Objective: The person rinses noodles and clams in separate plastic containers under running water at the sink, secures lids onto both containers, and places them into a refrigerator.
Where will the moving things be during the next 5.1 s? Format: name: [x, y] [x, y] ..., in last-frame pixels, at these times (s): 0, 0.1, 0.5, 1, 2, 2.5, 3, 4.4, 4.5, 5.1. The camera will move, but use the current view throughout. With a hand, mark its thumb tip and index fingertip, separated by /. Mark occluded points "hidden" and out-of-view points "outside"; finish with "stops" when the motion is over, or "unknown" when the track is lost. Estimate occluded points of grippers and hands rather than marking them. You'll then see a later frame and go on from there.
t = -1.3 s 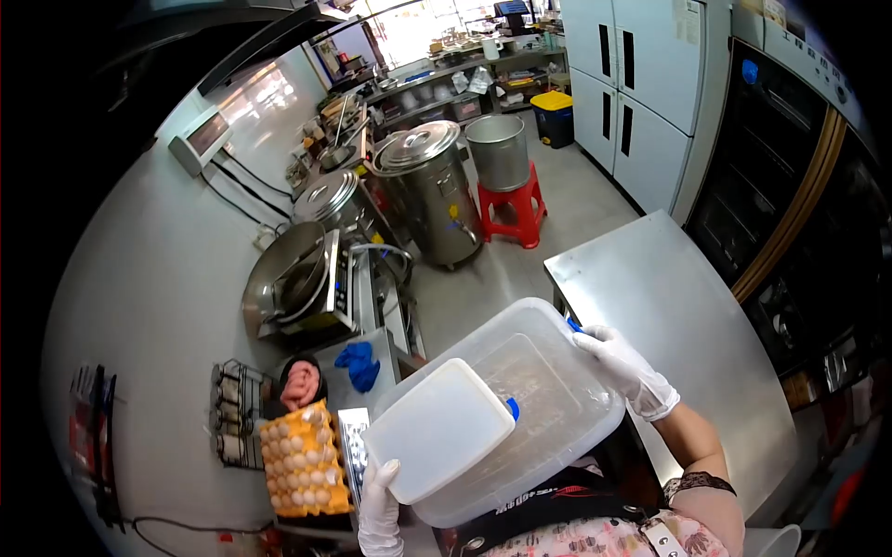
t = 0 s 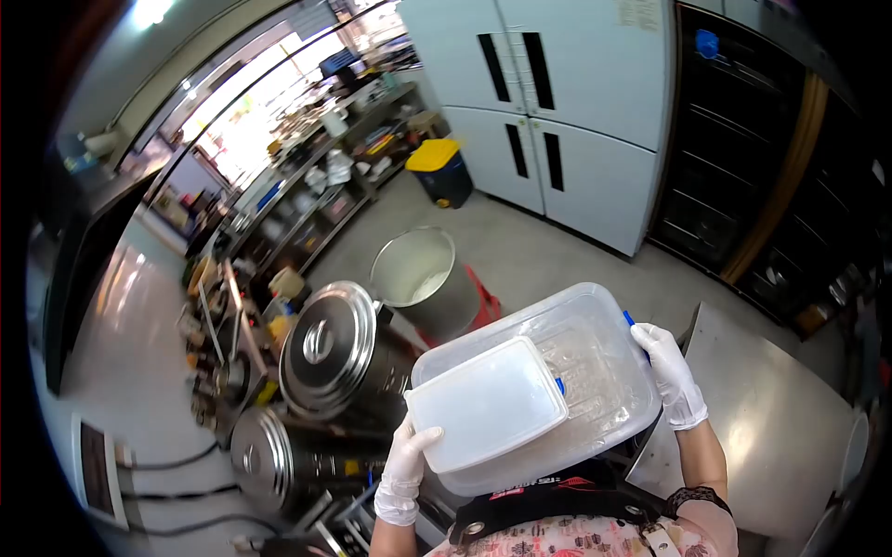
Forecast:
large clear container with blue handles: [557, 390] [558, 370] [567, 297] [549, 200] [511, 134] [503, 128] [492, 131] [514, 123] [526, 108] [602, 51]
small white-lidded container: [486, 404] [483, 368] [497, 260] [499, 167] [471, 106] [465, 99] [455, 96] [499, 68] [509, 53] [595, 5]
pale blue refrigerator door, right-hinged: [588, 63] [588, 63] [588, 63] [588, 63] [588, 63] [588, 63] [604, 53] [725, 82] stops
left hand: [439, 431]/[437, 402] [435, 389]/[438, 364] [454, 266]/[461, 258] [472, 173]/[470, 173] [453, 108]/[449, 116] [446, 100]/[446, 106] [437, 93]/[442, 96] [497, 55]/[504, 63] [509, 40]/[515, 47] outside
right hand: [634, 328]/[623, 334] [631, 302]/[620, 311] [622, 220]/[616, 231] [576, 125]/[574, 135] [527, 82]/[540, 89] [520, 81]/[536, 85] [512, 89]/[535, 95] [500, 84]/[507, 89] [509, 68]/[517, 74] [578, 8]/[585, 12]

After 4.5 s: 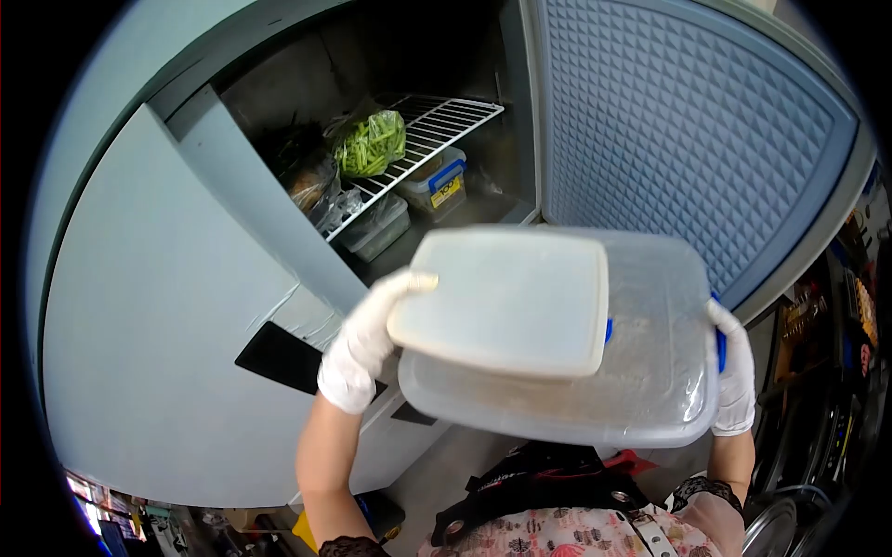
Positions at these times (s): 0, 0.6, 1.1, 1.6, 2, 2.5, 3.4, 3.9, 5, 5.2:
large clear container with blue handles: [578, 348] [546, 130] [535, 105] [477, 107] [441, 98] [409, 91] [416, 101] stops
small white-lidded container: [499, 304] [487, 45] [486, 25] [436, 40] [402, 40] [396, 37] [387, 36] [427, 59] [465, 260] [411, 267]
pale blue refrigerator door, left-hinged: [181, 327] [181, 327] [181, 327] [181, 327] [181, 327] [181, 327] [181, 327] [181, 327] [195, 424] [240, 542]
left hand: [431, 273]/[445, 276] [435, 17]/[444, 28] [435, 17]/[442, 17] [390, 34]/[398, 30] [369, 30]/[359, 43] [361, 33]/[354, 41] [362, 32]/[344, 33] [371, 51]/[370, 60] [355, 417]/[340, 420] [414, 531]/[399, 530]
right hand: [714, 300]/[692, 298] [675, 70]/[657, 73] [646, 48]/[632, 49] [566, 44]/[556, 48] [497, 38]/[491, 46] [430, 41]/[430, 59] [418, 7]/[423, 22] [472, 8]/[455, 19] [501, 238]/[490, 239] [440, 243]/[432, 247]

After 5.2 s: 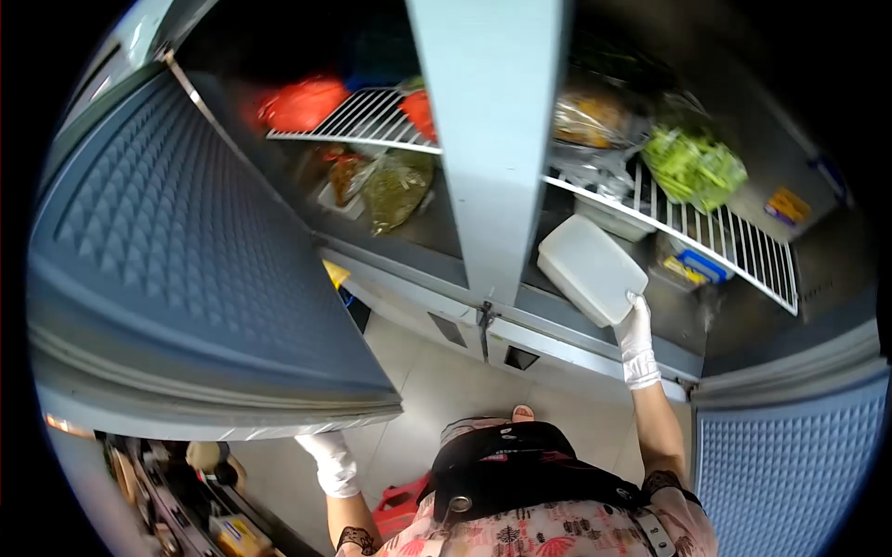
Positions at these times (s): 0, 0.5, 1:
small white-lidded container: [591, 269] [483, 209] [480, 214]
pale blue refrigerator door, left-hinged: [195, 265] [187, 302] [196, 313]
left hand: [296, 402]/[295, 384] [262, 441]/[257, 429] [271, 449]/[266, 439]
right hand: [629, 293]/[623, 282] [548, 214]/[535, 212] [535, 196]/[526, 197]

